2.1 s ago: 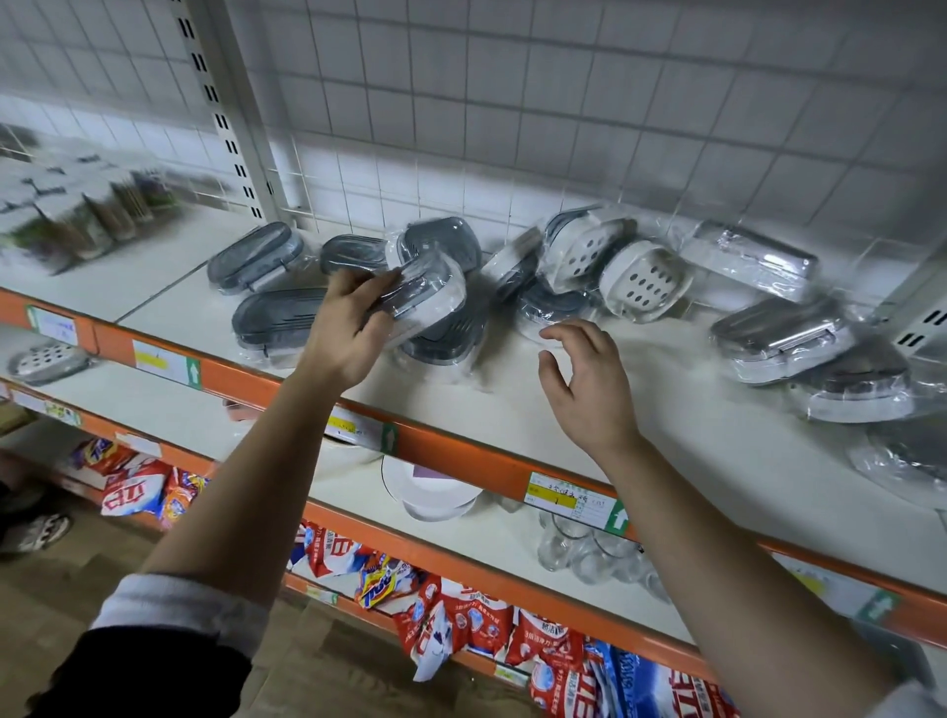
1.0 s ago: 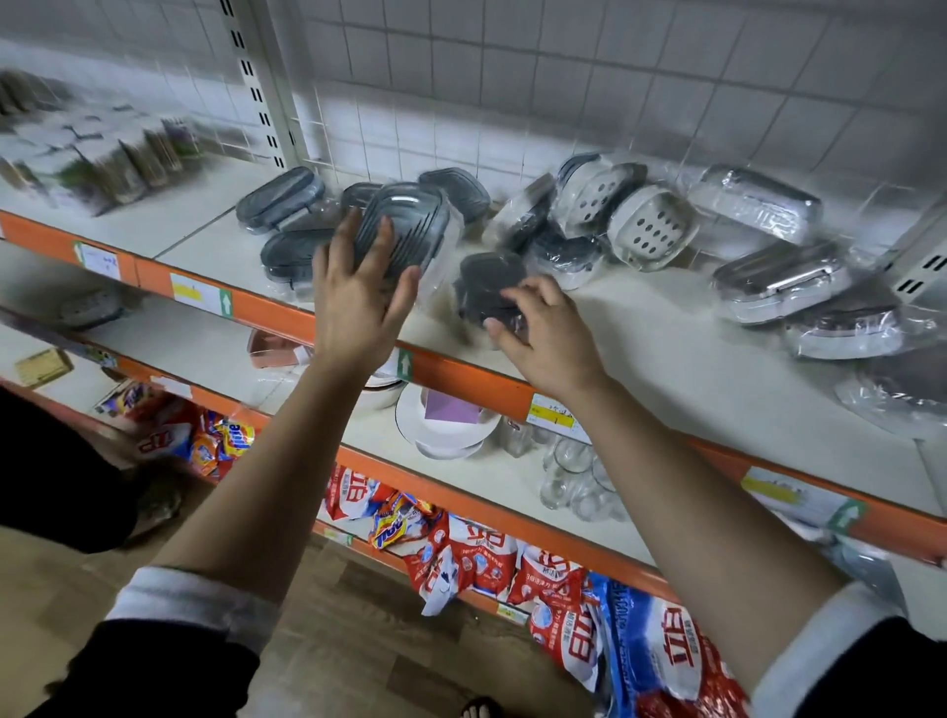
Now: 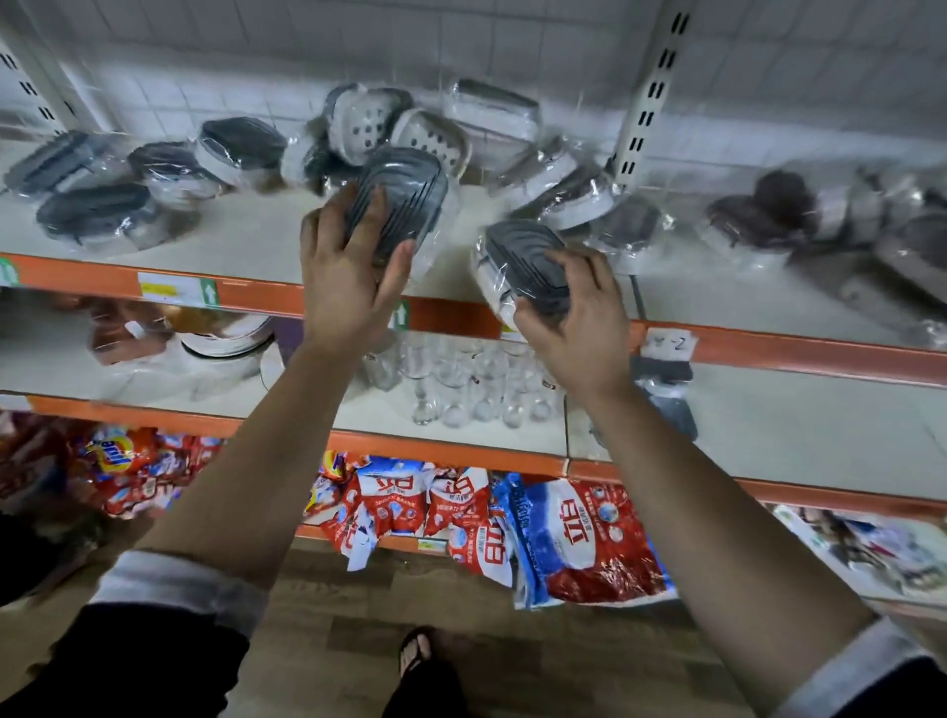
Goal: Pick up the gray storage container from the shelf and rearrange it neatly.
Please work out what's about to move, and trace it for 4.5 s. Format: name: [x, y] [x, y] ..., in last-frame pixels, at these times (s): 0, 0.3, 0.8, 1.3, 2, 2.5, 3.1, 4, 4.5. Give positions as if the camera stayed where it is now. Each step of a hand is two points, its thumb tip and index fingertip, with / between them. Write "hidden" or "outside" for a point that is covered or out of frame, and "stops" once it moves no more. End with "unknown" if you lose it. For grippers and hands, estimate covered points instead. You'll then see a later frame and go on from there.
gray-lidded container in plastic wrap: [401, 201] [535, 321] [651, 458] [626, 437] [625, 409] stops
gray-lidded container in plastic wrap: [522, 269] [676, 370] [775, 471] [716, 456] [688, 414] [679, 409] stops
left hand: [405, 239]/[379, 199] [557, 369]/[522, 321] [692, 505]/[647, 461] [647, 461]/[619, 436] [639, 424]/[621, 399] [642, 433]/[625, 408] [645, 468]/[615, 434] [267, 270]/[247, 236] [101, 215]/[85, 196]
right hand: [522, 301]/[549, 259] [697, 420]/[708, 372] [803, 516]/[805, 476] [718, 482]/[736, 460] [685, 431]/[698, 417] [686, 434]/[691, 420] [721, 459]/[720, 438] [393, 253]/[395, 230] [268, 203]/[271, 185]

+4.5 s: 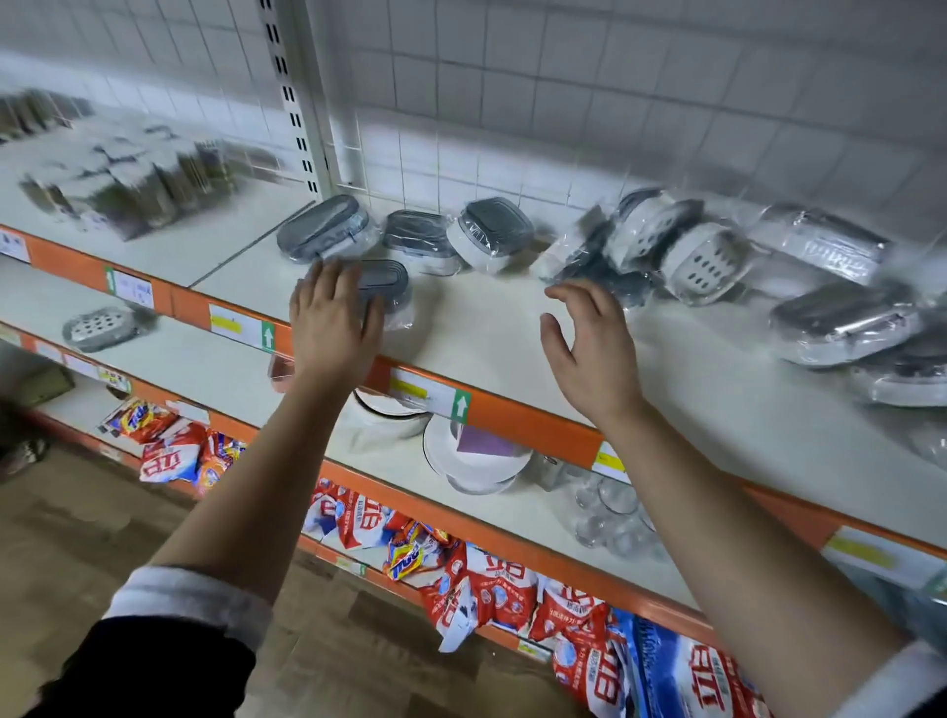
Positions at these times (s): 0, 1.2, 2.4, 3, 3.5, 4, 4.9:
gray-lidded container in plastic wrap: [370, 289] [401, 291] [605, 302] outside outside outside outside
gray-lidded container in plastic wrap: [491, 232] [475, 229] [753, 320] outside outside outside outside
left hand: [374, 302]/[355, 273] [413, 307]/[393, 278] [616, 331]/[581, 284] outside outside outside outside
right hand: [551, 319]/[552, 297] [467, 216]/[481, 188] [759, 363]/[782, 326] outside outside outside outside

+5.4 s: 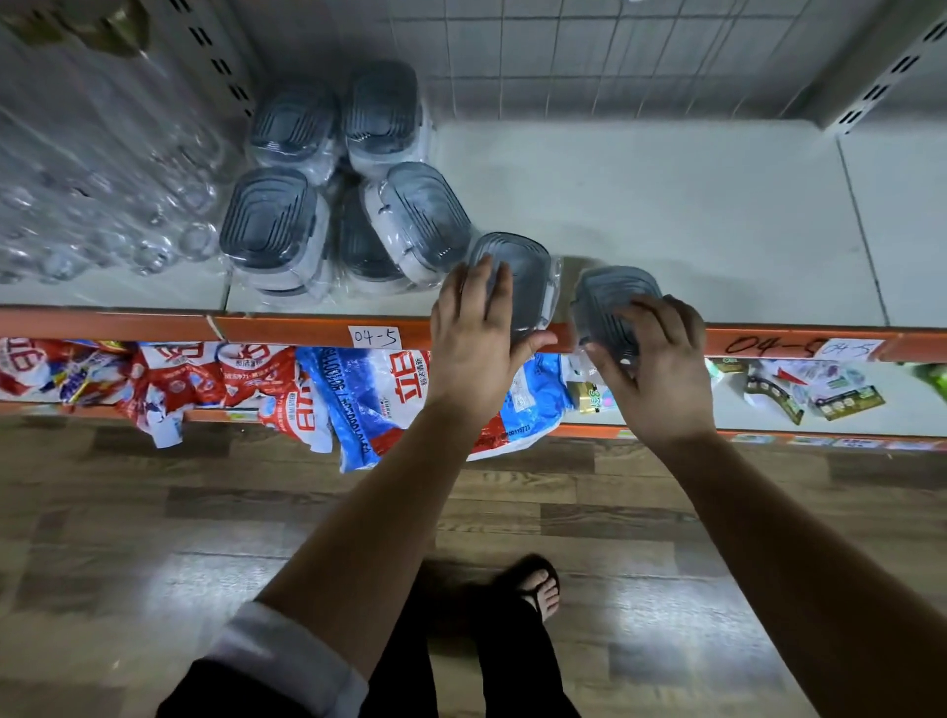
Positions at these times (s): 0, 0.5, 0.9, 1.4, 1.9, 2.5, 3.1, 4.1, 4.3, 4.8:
gray-lidded container in plastic wrap: [419, 221] [419, 221] [419, 221] [419, 221] [419, 221] [429, 213] [404, 220] [359, 217] stops
gray-lidded container in plastic wrap: [513, 281] [536, 261] [525, 284] [525, 284] [525, 284] [525, 284] [525, 284] [513, 289] [487, 262] [458, 198]
gray-lidded container in plastic wrap: [613, 315] [630, 314] [633, 311] [549, 210] [541, 225] [537, 225] [537, 225] [533, 224] [504, 197] [471, 128]
left hand: [549, 332]/[496, 270] [554, 304]/[519, 245] [540, 277]/[515, 223] [449, 283]/[433, 230] [425, 283]/[410, 236] [331, 265]/[314, 214] [288, 271]/[272, 214] [392, 278]/[379, 222] [394, 253]/[380, 196] [375, 234]/[364, 178]
right hand: [592, 343]/[621, 314] [609, 344]/[635, 313] [598, 351]/[629, 320] [515, 263]/[553, 239] [512, 292]/[555, 244] [404, 251]/[432, 204] [366, 246]/[415, 223] [536, 277]/[569, 256] [512, 249]/[539, 220] [473, 166]/[500, 144]

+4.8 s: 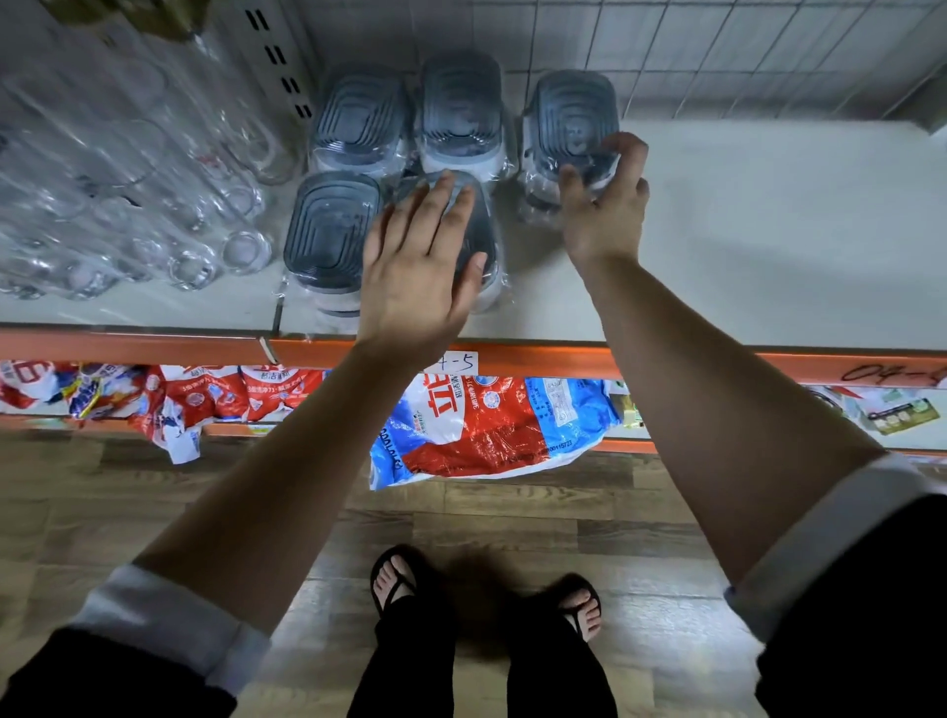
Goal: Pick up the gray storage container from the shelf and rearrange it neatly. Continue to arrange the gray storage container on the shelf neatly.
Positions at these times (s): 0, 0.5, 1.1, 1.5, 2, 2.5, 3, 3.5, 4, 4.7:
gray-lidded container in plastic wrap: [550, 207] [573, 205] stops
left hand: [471, 251]/[456, 185] [479, 315]/[455, 244] outside unknown
right hand: [571, 171]/[600, 146] [588, 286]/[600, 251] outside unknown

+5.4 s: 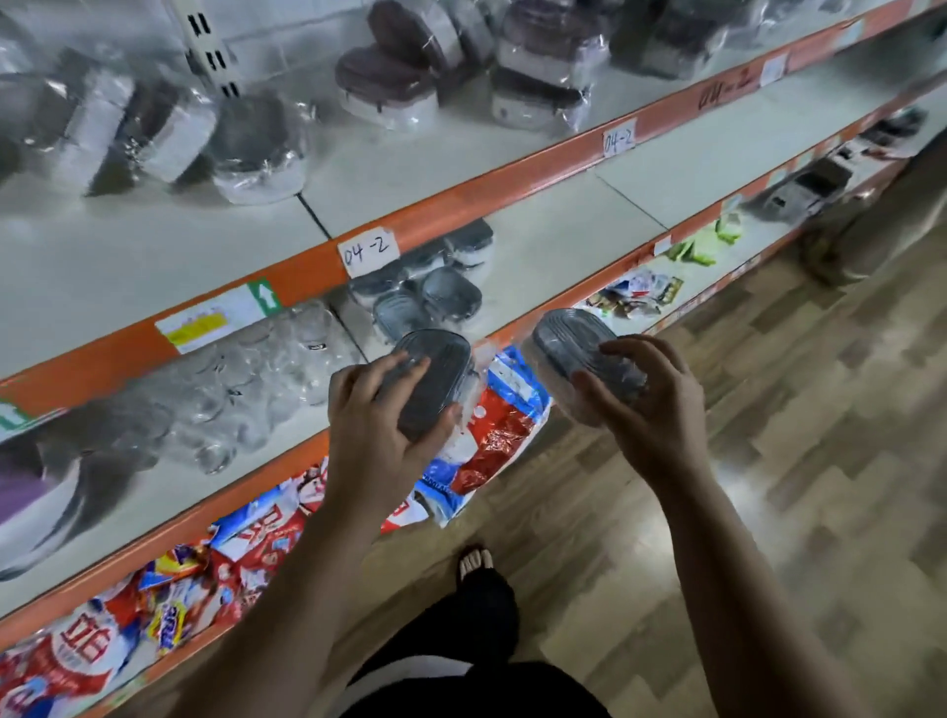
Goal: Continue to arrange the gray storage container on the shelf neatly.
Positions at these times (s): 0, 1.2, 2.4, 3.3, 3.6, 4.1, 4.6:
gray-lidded container in plastic wrap: [431, 380] [518, 284] [515, 298] hidden hidden hidden hidden
gray-lidded container in plastic wrap: [583, 363] [615, 309] [502, 266] stops
left hand: [452, 407]/[422, 364] [550, 280]/[511, 282] [508, 313]/[483, 298] [569, 237]/[531, 222] [516, 181]/[469, 165] [183, 171]/[129, 149] outside
right hand: [577, 377]/[597, 353] [625, 304]/[619, 302] [512, 277]/[507, 263] [600, 196]/[584, 197] [554, 127]/[541, 121] [282, 84]/[269, 73] [62, 93]/[52, 80]

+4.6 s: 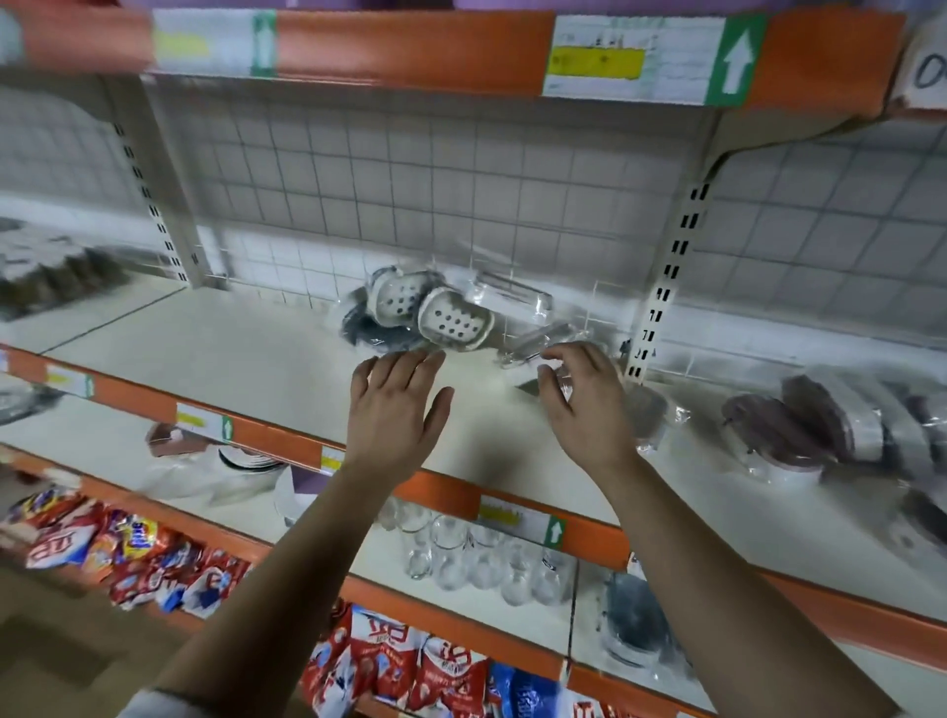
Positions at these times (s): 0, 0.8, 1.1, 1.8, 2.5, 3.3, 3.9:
gray-lidded container in plastic wrap: [352, 315] [352, 315] [352, 315] [359, 302] [359, 305] [321, 326] [344, 323]
gray-lidded container in plastic wrap: [401, 295] [401, 295] [395, 289] [424, 303] [410, 321] [381, 326] [442, 383]
left hand: [444, 386]/[432, 360] [319, 314]/[325, 298] [318, 307]/[325, 293] [322, 323]/[333, 304] [338, 327]/[343, 307] [319, 345]/[319, 326] [334, 343]/[333, 313]
right hand: [544, 368]/[545, 357] [387, 320]/[392, 312] [350, 291]/[353, 267] [375, 320]/[385, 295] [355, 337]/[377, 320] [328, 343]/[352, 326] [377, 401]/[410, 378]

